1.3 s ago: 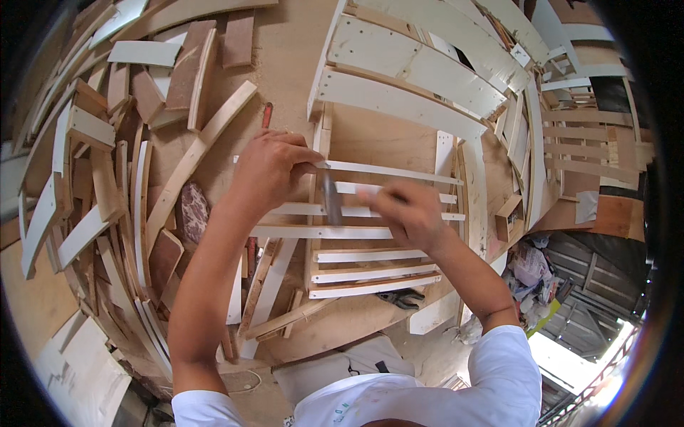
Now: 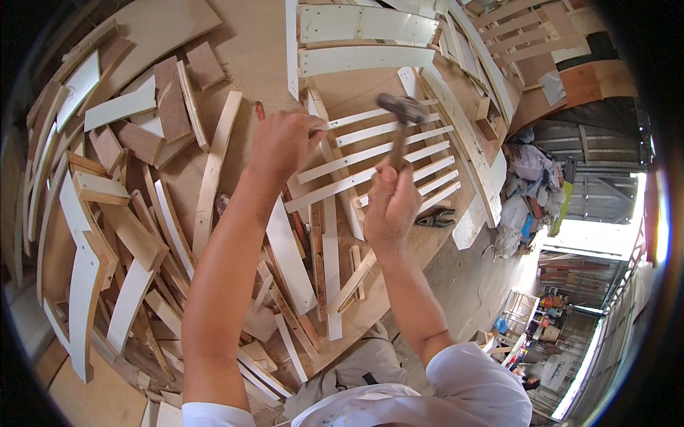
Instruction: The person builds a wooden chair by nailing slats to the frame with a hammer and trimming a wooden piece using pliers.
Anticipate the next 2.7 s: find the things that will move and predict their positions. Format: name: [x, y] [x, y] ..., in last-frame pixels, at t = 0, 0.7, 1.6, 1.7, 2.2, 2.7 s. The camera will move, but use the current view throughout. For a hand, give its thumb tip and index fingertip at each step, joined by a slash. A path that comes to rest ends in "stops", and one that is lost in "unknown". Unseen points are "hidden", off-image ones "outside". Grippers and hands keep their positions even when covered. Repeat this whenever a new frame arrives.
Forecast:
hammer with wooden handle: [400, 133] [405, 146] [356, 142] [377, 139] [400, 136] [346, 140]
right hand: [370, 164]/[373, 176] [363, 171]/[362, 184] [361, 170]/[365, 182] [359, 169]/[366, 181] [359, 164]/[363, 180] [346, 169]/[354, 184]

